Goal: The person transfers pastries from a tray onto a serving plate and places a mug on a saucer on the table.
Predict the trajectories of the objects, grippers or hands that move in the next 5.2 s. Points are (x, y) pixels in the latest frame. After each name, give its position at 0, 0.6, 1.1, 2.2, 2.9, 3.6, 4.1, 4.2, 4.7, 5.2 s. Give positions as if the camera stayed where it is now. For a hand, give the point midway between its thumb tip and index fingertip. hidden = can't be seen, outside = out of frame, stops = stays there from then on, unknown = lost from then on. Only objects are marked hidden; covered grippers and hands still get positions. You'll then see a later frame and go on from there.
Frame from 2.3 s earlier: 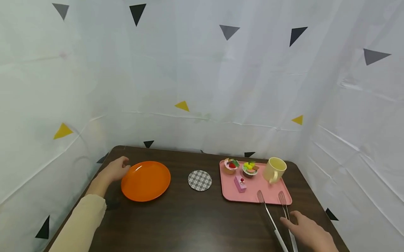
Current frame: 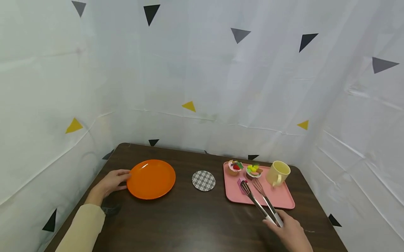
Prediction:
metal tongs with white handles: (264, 206) (261, 205) (259, 204) (254, 193) (223, 179) (191, 180) (181, 180) stops
pink cake slice with cherry: (242, 184) (242, 184) (244, 185) (236, 168) (202, 158) (171, 164) (161, 167) stops
right hand: (267, 214) (262, 214) (261, 212) (255, 199) (226, 184) (198, 183) (188, 183) stops

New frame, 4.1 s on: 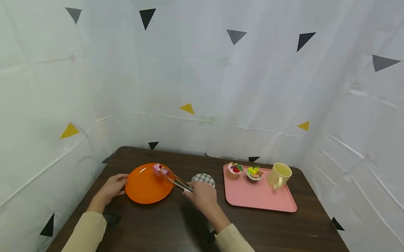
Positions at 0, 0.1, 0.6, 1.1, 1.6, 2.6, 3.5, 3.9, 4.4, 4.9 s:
metal tongs with white handles: (180, 183) (180, 184) (179, 183) (179, 183) (182, 185) (217, 195) (252, 205) (254, 202) (248, 195) (246, 189)
right hand: (187, 186) (186, 187) (186, 188) (186, 186) (189, 188) (222, 199) (252, 208) (256, 207) (252, 199) (250, 192)

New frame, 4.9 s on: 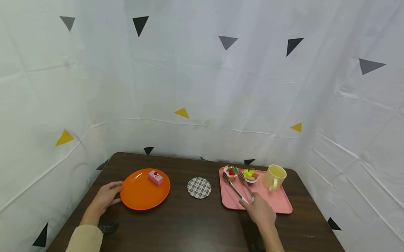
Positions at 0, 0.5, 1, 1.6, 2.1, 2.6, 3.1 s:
metal tongs with white handles: (242, 191) (241, 188) (239, 185) (239, 185) (238, 182) (225, 174) (207, 169)
strawberry-topped cupcake: (231, 173) (231, 173) (230, 173) (230, 173) (227, 169) (213, 162) (193, 157)
right hand: (246, 194) (243, 191) (242, 186) (243, 187) (240, 184) (228, 176) (211, 172)

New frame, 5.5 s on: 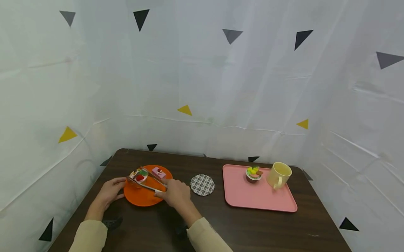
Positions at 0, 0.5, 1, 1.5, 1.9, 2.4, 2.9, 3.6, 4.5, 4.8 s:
metal tongs with white handles: (152, 183) (152, 184) (152, 184) (159, 183) (168, 184) (179, 188) (193, 189) (210, 191) (243, 200) (252, 202)
right hand: (162, 184) (162, 185) (163, 185) (167, 184) (176, 186) (187, 189) (200, 189) (214, 192) (244, 204) (253, 207)

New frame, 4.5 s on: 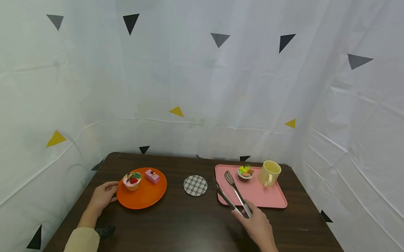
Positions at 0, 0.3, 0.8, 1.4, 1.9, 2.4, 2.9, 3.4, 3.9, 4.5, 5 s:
metal tongs with white handles: (235, 198) (244, 200) (254, 204) (259, 195) (256, 190) (253, 187) (253, 187) (253, 186) (251, 184) (244, 179) (236, 177)
yellow fruit-topped cupcake: (245, 173) (245, 173) (245, 173) (245, 173) (245, 173) (245, 173) (245, 172) (246, 171) (243, 168) (234, 163) (225, 159)
right hand: (236, 202) (245, 205) (256, 210) (260, 200) (258, 193) (255, 190) (256, 190) (256, 190) (253, 187) (247, 185) (239, 182)

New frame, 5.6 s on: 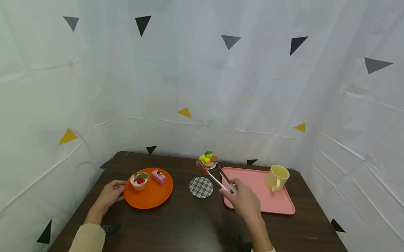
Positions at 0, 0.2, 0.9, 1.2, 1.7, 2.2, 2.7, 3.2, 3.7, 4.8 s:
metal tongs with white handles: (220, 178) (215, 178) (194, 182) (190, 184) (179, 191) (173, 198) (168, 200) (169, 199) (169, 201) (203, 202)
yellow fruit-topped cupcake: (208, 161) (202, 161) (181, 165) (175, 167) (164, 174) (158, 184) (154, 186) stops
right hand: (225, 184) (220, 184) (202, 187) (196, 188) (187, 195) (181, 202) (177, 203) (176, 203) (179, 203) (208, 204)

